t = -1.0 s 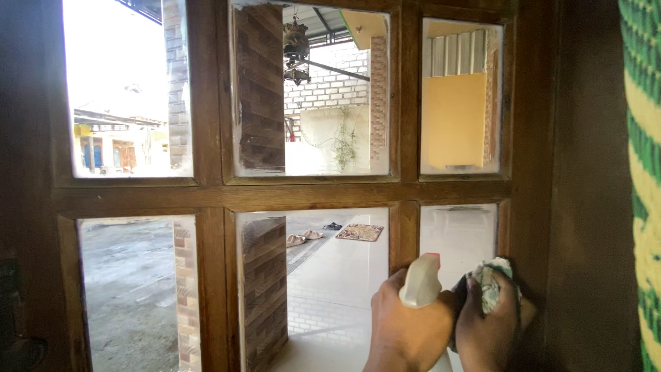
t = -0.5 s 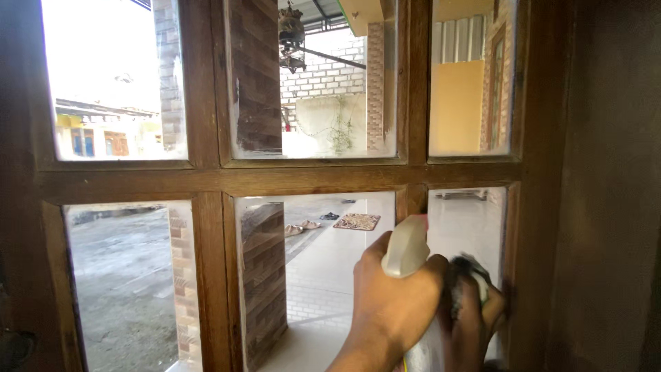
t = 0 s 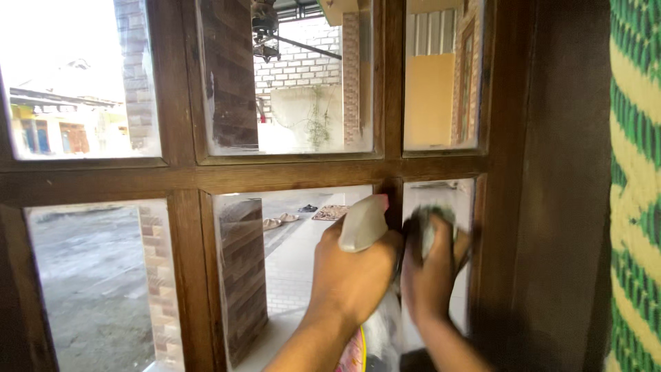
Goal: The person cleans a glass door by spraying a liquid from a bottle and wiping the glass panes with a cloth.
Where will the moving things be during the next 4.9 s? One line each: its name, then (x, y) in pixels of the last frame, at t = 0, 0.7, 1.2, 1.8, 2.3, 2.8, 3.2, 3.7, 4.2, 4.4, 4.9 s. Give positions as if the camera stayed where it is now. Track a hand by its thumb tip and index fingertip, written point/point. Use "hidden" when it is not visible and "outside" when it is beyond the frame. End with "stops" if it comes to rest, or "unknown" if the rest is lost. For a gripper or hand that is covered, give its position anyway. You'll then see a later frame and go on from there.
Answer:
clear spray bottle with pink label: (367, 295) (360, 317) (358, 334) (351, 328) (330, 335) (334, 335) (345, 356) outside outside outside outside
white and green checkered cloth: (432, 231) (431, 239) (433, 269) (423, 281) (431, 278) (448, 218) (442, 264) (417, 317) outside outside outside
left hand: (390, 228)/(387, 207) (381, 240)/(376, 231) (379, 258)/(374, 257) (372, 256)/(371, 248) (360, 248)/(355, 245) (362, 253)/(361, 263) (365, 279)/(362, 270) (350, 325)/(345, 285) outside/(295, 358) outside/(283, 359) outside
right hand: (411, 231)/(430, 216) (422, 229)/(439, 213) (437, 253)/(454, 249) (433, 241)/(451, 235) (433, 262)/(449, 251) (452, 199)/(481, 192) (439, 236)/(456, 229) (409, 275)/(419, 259) (335, 334)/(338, 314) (320, 338)/(319, 328) (340, 357)/(336, 345)

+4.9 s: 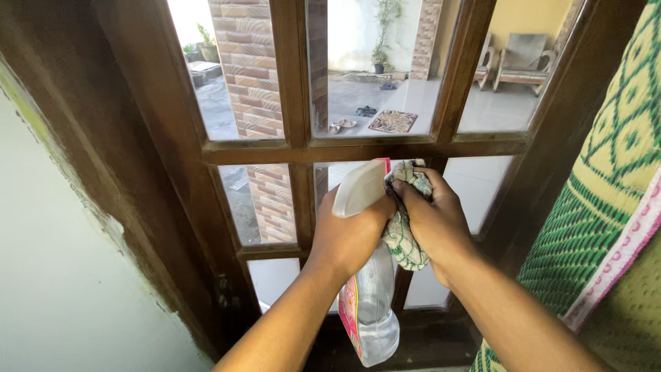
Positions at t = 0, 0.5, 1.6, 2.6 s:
clear spray bottle with pink label: (367, 262) (326, 276) (310, 273) (317, 270)
white and green checkered cloth: (407, 213) (376, 225) (376, 255) (397, 247)
left hand: (387, 203)/(387, 196) (348, 216)/(349, 199) (332, 241)/(333, 231) (334, 246)/(333, 232)
right hand: (397, 184)/(392, 179) (364, 196)/(360, 193) (370, 232)/(384, 220) (387, 252)/(398, 235)

